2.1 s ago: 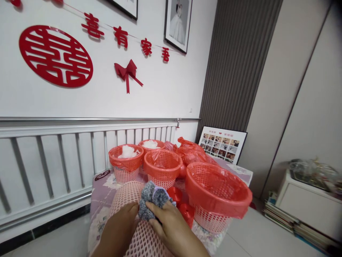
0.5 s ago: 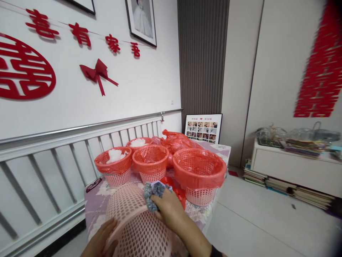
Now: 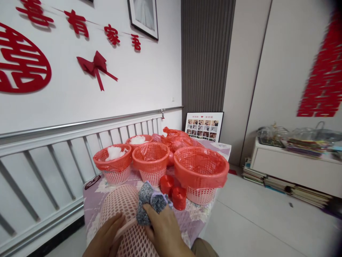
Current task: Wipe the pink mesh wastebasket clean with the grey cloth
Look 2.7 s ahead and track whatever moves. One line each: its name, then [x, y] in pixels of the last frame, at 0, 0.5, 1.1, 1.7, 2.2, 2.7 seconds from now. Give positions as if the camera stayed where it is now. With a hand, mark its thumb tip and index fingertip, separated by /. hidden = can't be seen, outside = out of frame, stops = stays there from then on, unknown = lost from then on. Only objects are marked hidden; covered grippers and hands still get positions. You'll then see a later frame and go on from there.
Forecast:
pink mesh wastebasket: [126, 220] [132, 222] [131, 211] [133, 212] [135, 214] [133, 217]
grey cloth: [150, 201] [174, 209] [139, 240] [154, 240] [143, 244] [169, 186]
left hand: [118, 235]/[124, 219] [118, 233]/[123, 218] [133, 232]/[136, 213] [131, 237]/[141, 229] [130, 240]/[139, 228] [136, 229]/[137, 212]
right hand: [149, 223]/[143, 207] [170, 220]/[169, 198] [148, 248]/[137, 218] [177, 217]/[176, 203] [151, 251]/[146, 228] [165, 204]/[166, 183]

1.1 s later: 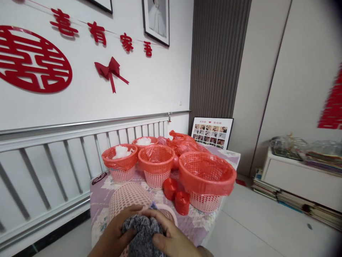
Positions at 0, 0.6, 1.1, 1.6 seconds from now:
grey cloth: [143, 236] [157, 239] [146, 241] [174, 188]
left hand: [137, 228]/[141, 210] [135, 233]/[144, 226] [133, 236]/[142, 226] [139, 226]/[142, 210]
right hand: [152, 242]/[142, 214] [180, 219]/[179, 206] [153, 249]/[148, 227] [169, 205]/[170, 185]

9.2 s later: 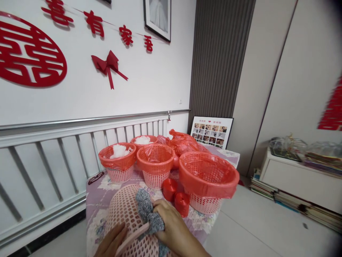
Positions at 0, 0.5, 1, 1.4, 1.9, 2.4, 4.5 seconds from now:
pink mesh wastebasket: hidden hidden [131, 232] [130, 239] [130, 236] [136, 235] [136, 226]
grey cloth: [149, 213] [168, 229] [135, 213] [136, 215] [163, 233] [143, 210] [157, 200]
right hand: [157, 229]/[151, 219] [169, 230]/[166, 214] [143, 229]/[138, 218] [143, 235]/[139, 222] [166, 238]/[164, 222] [152, 225]/[147, 220] [166, 218]/[160, 209]

